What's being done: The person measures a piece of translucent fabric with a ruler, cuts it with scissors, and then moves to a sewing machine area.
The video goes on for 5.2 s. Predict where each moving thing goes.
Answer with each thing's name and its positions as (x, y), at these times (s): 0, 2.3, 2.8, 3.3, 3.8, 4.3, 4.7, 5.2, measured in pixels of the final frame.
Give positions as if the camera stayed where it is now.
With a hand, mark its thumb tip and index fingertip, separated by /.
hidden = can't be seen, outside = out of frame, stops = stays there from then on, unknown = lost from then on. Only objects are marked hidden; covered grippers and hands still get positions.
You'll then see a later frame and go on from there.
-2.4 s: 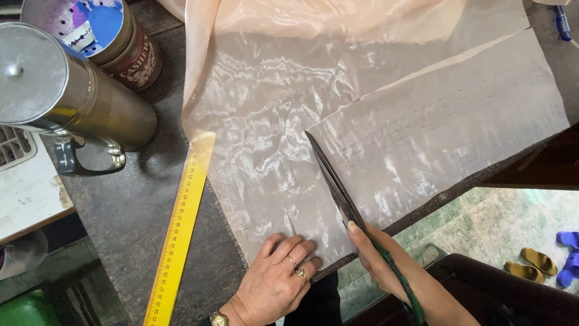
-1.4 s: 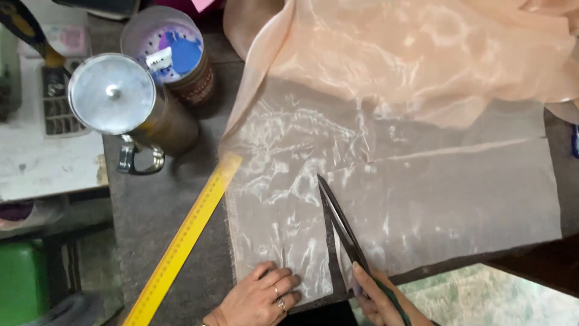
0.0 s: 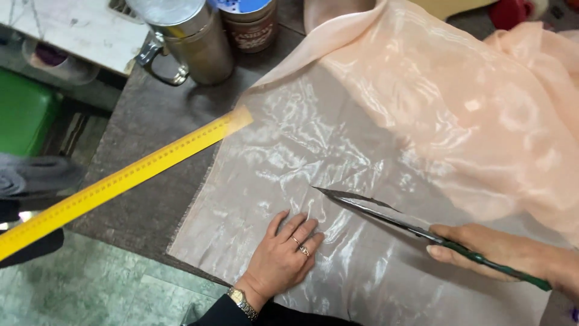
green-handled scissors: (430, 236) hidden hidden outside outside outside (575, 313) (545, 291)
large peach fabric: (443, 118) (551, 132) (476, 130) outside outside stops
rectangular translucent fabric piece: (398, 267) (398, 267) (398, 267) (398, 267) (385, 268) (375, 263) (351, 257) (369, 170)
left hand: (317, 251)/(321, 235) outside outside outside (482, 306)/(498, 277) (426, 236)/(427, 197) (351, 191)/(337, 175) (401, 137)/(411, 113)

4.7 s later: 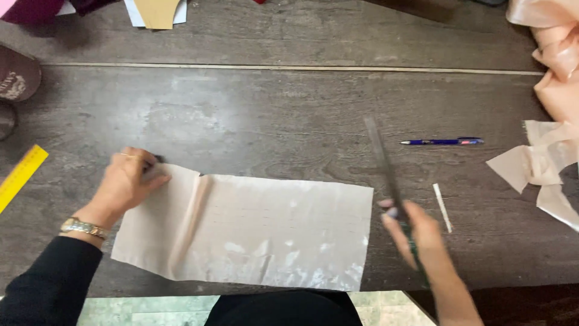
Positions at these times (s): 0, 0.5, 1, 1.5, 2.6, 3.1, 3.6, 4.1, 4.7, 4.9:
green-handled scissors: (398, 206) (350, 199) (385, 198) (456, 215) (464, 230) (439, 222) (437, 226) (442, 228) stops
rectangular translucent fabric piece: (242, 231) (212, 148) (233, 150) (260, 171) stops
left hand: (168, 176)/(153, 167) (165, 114)/(157, 92) (327, 248)/(317, 212) (337, 250)/(326, 226) (363, 260)/(360, 239) (364, 260)/(363, 241) stops
right hand: (385, 216)/(384, 206) (339, 208)/(341, 208) (374, 209)/(376, 202) (463, 228)/(455, 210) (467, 232)/(464, 254) (444, 235)/(431, 211) (445, 241)/(433, 218) (449, 239)/(433, 228) (445, 241)/(439, 240) (447, 242)/(435, 229)

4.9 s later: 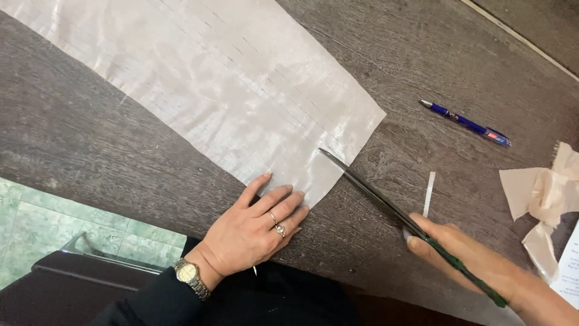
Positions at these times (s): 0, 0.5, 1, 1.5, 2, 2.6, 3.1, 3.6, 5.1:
green-handled scissors: (413, 227) (415, 229) (398, 215) (400, 214) (383, 199) (384, 201) (380, 196) (381, 196) (338, 164)
left hand: (300, 229)/(308, 207) (298, 227)/(306, 207) (297, 229)/(306, 207) (296, 228)/(305, 207) (297, 230)/(304, 208) (267, 196)/(270, 164) stops
right hand: (413, 245)/(402, 227) (405, 240)/(419, 252) (390, 227)/(397, 237) (390, 225)/(406, 236) (378, 211)/(386, 225) (377, 212)/(362, 218) (371, 207)/(365, 213) (373, 207)/(367, 215) (323, 172)/(330, 189)

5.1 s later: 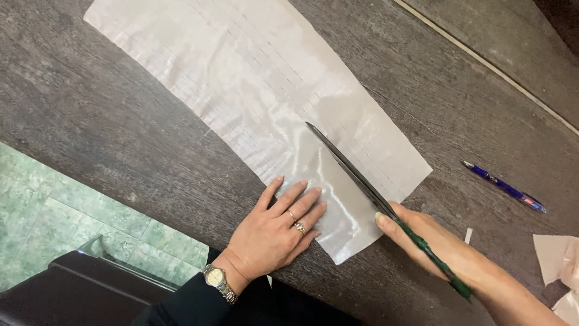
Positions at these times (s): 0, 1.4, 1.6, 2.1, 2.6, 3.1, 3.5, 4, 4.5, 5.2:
green-handled scissors: (389, 211) (369, 175) (365, 170) (356, 160) (342, 151) (332, 142) (326, 137) (303, 122) (309, 125) (293, 108)
left hand: (322, 234)/(327, 206) (320, 235)/(325, 208) (319, 233)/(324, 207) (318, 232)/(322, 207) (315, 231)/(319, 207) (200, 109)/(168, 49) (203, 111)/(197, 61) (202, 110)/(198, 61) (202, 109)/(198, 60) (201, 107)/(195, 57)
right hand: (377, 218)/(378, 233) (355, 180)/(359, 199) (350, 175)/(359, 194) (341, 165)/(344, 186) (325, 153)/(346, 172) (317, 147)/(346, 166) (314, 142)/(337, 164) (287, 127)/(303, 153) (293, 128)/(317, 150) (277, 112)/(302, 132)

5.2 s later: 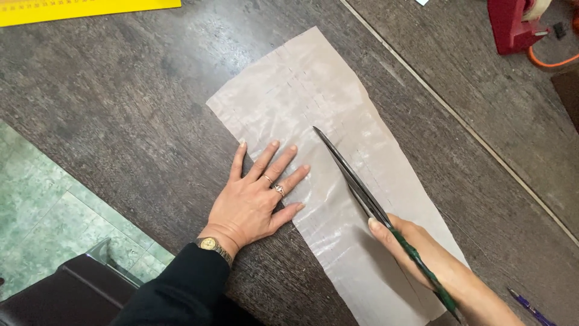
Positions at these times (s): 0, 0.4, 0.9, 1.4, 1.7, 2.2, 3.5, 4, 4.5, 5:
green-handled scissors: (385, 222) (380, 211) (372, 199) (373, 184) (362, 164) (364, 162) (335, 127) (334, 128) (411, 149) (526, 208)
left hand: (303, 205)/(311, 165) (302, 206)/(310, 165) (303, 206)/(310, 164) (282, 137)/(262, 88) (282, 135)/(263, 87) (281, 135)/(262, 87) (283, 134)/(261, 85) (283, 133)/(260, 86) (281, 137)/(259, 88) (279, 140)/(259, 95)
right hand: (369, 223)/(388, 245) (365, 212)/(361, 233) (355, 199)/(377, 221) (360, 189)/(371, 212) (348, 170)/(360, 192) (354, 170)/(373, 190) (320, 131)/(321, 164) (322, 131)/(348, 156) (393, 152)/(410, 151) (507, 232)/(535, 213)

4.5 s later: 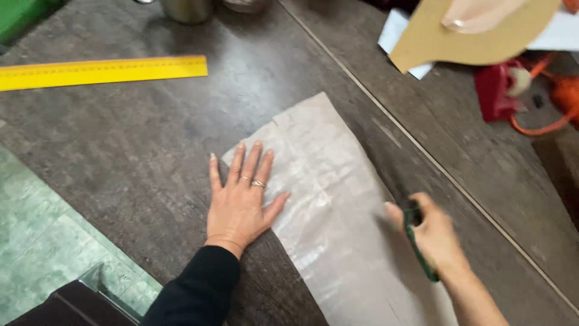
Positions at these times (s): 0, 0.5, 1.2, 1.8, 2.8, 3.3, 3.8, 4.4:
green-handled scissors: (407, 208) (513, 263) (515, 257) (515, 257) (515, 257) (515, 257) (515, 257) hidden
yellow ruler: (103, 72) (103, 72) (103, 72) (103, 72) (103, 72) (103, 72) (103, 72) (134, 71)
left hand: (288, 193)/(271, 150) (287, 196)/(270, 155) (285, 194)/(269, 152) (307, 266)/(312, 248) outside (379, 315)/(396, 317) outside/(2, 294) outside
right hand: (390, 208)/(405, 206) (496, 283)/(521, 266) outside outside outside outside outside outside

